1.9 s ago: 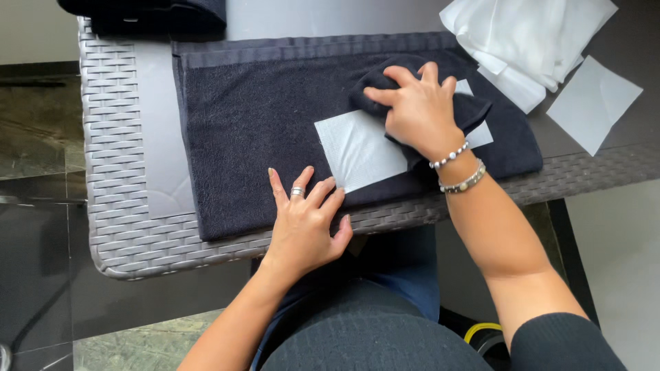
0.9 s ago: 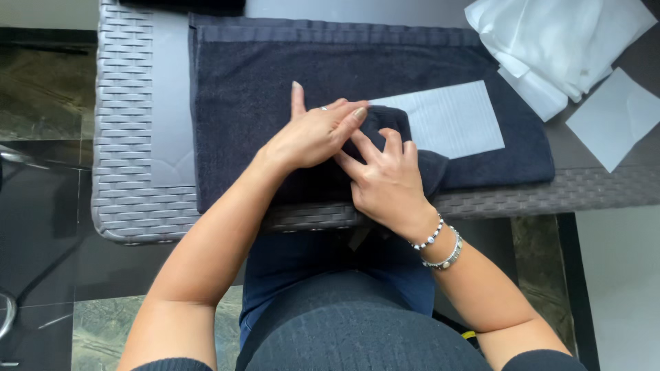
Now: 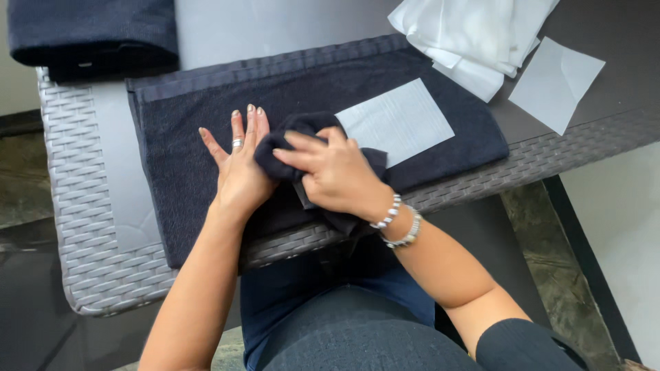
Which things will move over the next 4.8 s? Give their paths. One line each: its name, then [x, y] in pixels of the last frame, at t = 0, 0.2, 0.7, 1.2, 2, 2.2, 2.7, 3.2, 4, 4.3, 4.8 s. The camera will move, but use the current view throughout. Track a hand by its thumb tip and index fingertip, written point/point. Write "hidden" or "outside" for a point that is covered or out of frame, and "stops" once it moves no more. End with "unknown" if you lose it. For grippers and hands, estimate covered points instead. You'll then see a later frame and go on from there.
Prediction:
small black cloth: [315, 165] [358, 142] [447, 128] [399, 128] stops
white rectangular sheet: [376, 136] [376, 136] [363, 137] [246, 22] outside outside outside outside outside stops
left hand: [279, 163]/[260, 114] [295, 163]/[262, 118] [295, 158]/[277, 158] outside outside outside outside outside outside outside outside
right hand: [312, 176]/[277, 154] [345, 144]/[322, 122] [448, 119]/[434, 95] [287, 109]/outside outside outside outside outside outside outside [458, 46]/[454, 53]

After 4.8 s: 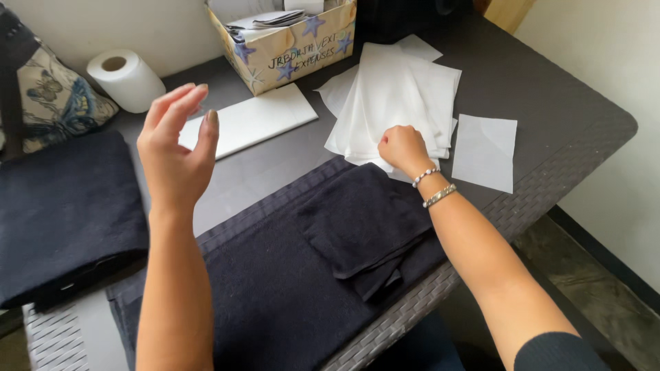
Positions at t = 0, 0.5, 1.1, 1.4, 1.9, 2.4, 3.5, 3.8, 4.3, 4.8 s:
small black cloth: [366, 225] [366, 225] [366, 225] [366, 225] [366, 225] [412, 187] [310, 292] [423, 242] [297, 299] [357, 256]
white rectangular sheet: [392, 101] [393, 106] [260, 246] [256, 269] outside [269, 364] [288, 323] stops
left hand: [211, 114]/[203, 89] [207, 252]/[203, 231] [215, 261]/[210, 243] [222, 295]/[208, 245] outside [286, 265]/[293, 222] [214, 276]/[217, 253] [214, 279]/[218, 252] [239, 325]/[243, 267] [269, 324]/[235, 266]
right hand: [382, 144]/[382, 148] [408, 106]/[406, 107] [227, 300]/[209, 275] [319, 256]/[324, 226] [282, 336]/[258, 266] [434, 192]/[439, 173] [310, 305]/[281, 284] [418, 241]/[397, 217] [285, 348]/[267, 287] [349, 261]/[325, 242]

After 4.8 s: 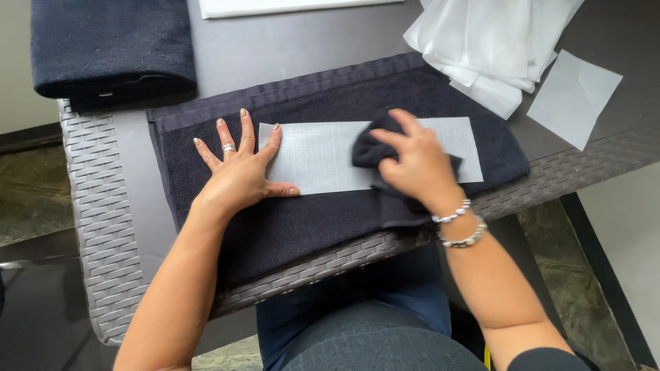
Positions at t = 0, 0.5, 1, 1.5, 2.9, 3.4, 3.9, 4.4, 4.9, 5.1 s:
small black cloth: [397, 165] [445, 153] [393, 178] [371, 171] [351, 182] [247, 207] [310, 180] [251, 188] [352, 170] [299, 185]
left hand: [300, 195]/[277, 131] [302, 194]/[278, 133] [393, 135]/[364, 77] [416, 170]/[392, 95] [394, 187]/[401, 155] [256, 179]/[260, 153] [349, 180]/[360, 161] [245, 148]/[262, 128] [404, 157]/[402, 152] [333, 147]/[334, 141]
right hand: [393, 163]/[375, 137] [434, 144]/[426, 105] [437, 118]/[437, 87] [446, 131]/[436, 115] [444, 132]/[432, 121] [442, 135]/[431, 122] [439, 137]/[432, 124] [437, 136]/[429, 122] [428, 141]/[428, 123] [428, 144]/[430, 124]

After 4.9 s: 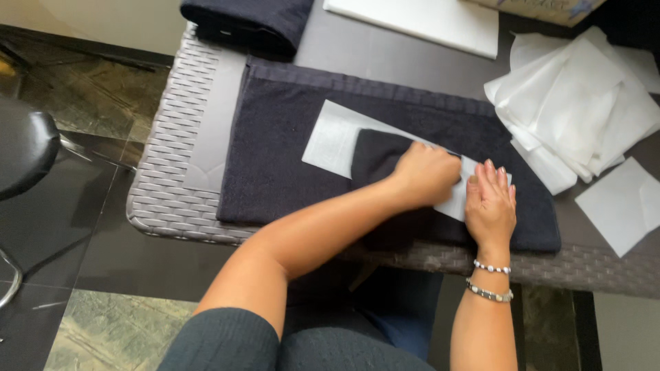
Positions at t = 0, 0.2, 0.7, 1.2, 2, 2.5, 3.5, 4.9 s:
small black cloth: [392, 175] [343, 165] [330, 153] [401, 173] [373, 113] [414, 132] [511, 218] [430, 190]
left hand: [444, 181]/[444, 178] [386, 145]/[389, 141] [350, 105]/[369, 88] [427, 201]/[455, 172] [378, 89]/[389, 23] [350, 127]/[357, 85] [353, 118]/[345, 86] [333, 143]/[320, 129]
right hand: [472, 177]/[478, 163] [471, 180]/[480, 165] [475, 172]/[478, 162] [465, 183]/[478, 164] [460, 222]/[524, 129] [388, 172]/[418, 96] [508, 208]/[525, 176] [440, 167]/[431, 132]

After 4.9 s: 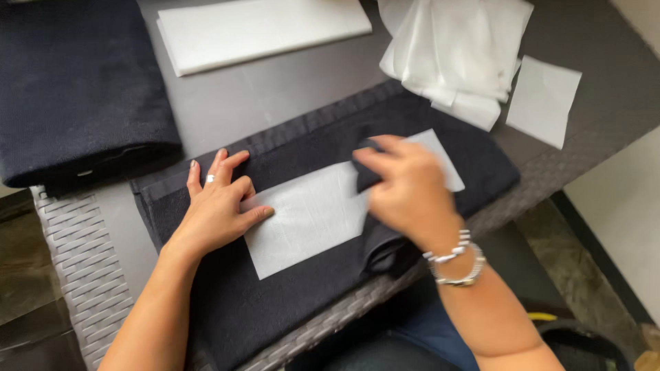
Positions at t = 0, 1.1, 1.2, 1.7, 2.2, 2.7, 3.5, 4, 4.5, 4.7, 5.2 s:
small black cloth: [390, 211] [454, 175] [449, 180] [389, 206] [445, 174] [406, 192] [445, 169] [350, 255] [466, 200] [412, 217] [365, 226]
left hand: [269, 214]/[246, 208] [269, 210]/[244, 215] [268, 211]/[245, 216] [267, 212]/[239, 217] [268, 208]/[244, 215] [265, 207]/[246, 215] [264, 208]/[243, 215] [265, 210]/[240, 216] [266, 208]/[245, 210] [267, 208]/[245, 208] [237, 212]/[247, 173]
right hand: [385, 183]/[357, 155] [453, 146]/[438, 131] [443, 157]/[423, 138] [374, 177]/[354, 166] [435, 139]/[428, 133] [404, 169]/[385, 153] [440, 146]/[424, 131] [352, 255]/[320, 231] [467, 179]/[451, 162] [411, 209]/[385, 185] [363, 222]/[327, 201]

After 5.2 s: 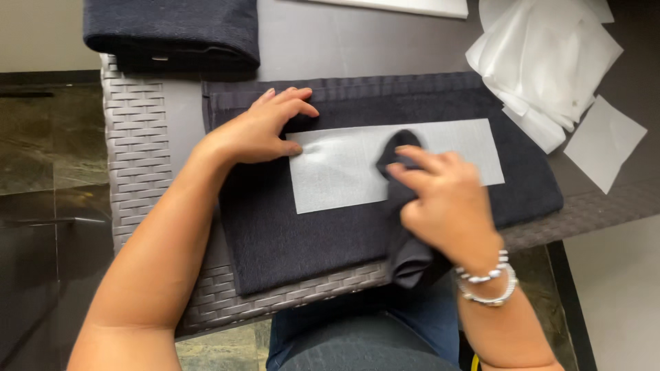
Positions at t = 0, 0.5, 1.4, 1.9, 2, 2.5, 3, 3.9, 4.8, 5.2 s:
small black cloth: [415, 206] [410, 191] [350, 181] [338, 194] [344, 204] [342, 178] [442, 175] [558, 183] [541, 180] [620, 155]
white rectangular sheet: [384, 167] [384, 167] [384, 167] [384, 167] [384, 167] [384, 167] [384, 167] [436, 91] [403, 151] [403, 151]
left hand: [294, 153]/[316, 118] [285, 146]/[301, 102] [288, 147]/[296, 79] [274, 141]/[298, 77] [292, 141]/[297, 76] [306, 146]/[311, 84] [311, 152]/[314, 109] [316, 100]/[308, 96] [301, 170]/[288, 85] [322, 187]/[316, 111]
right hand: [421, 200]/[392, 169] [409, 185]/[377, 162] [345, 166]/[315, 143] [321, 186]/[302, 169] [323, 202]/[301, 184] [354, 177]/[317, 138] [447, 150]/[428, 125] [521, 92]/[510, 83] [524, 168]/[580, 135] [615, 142]/outside

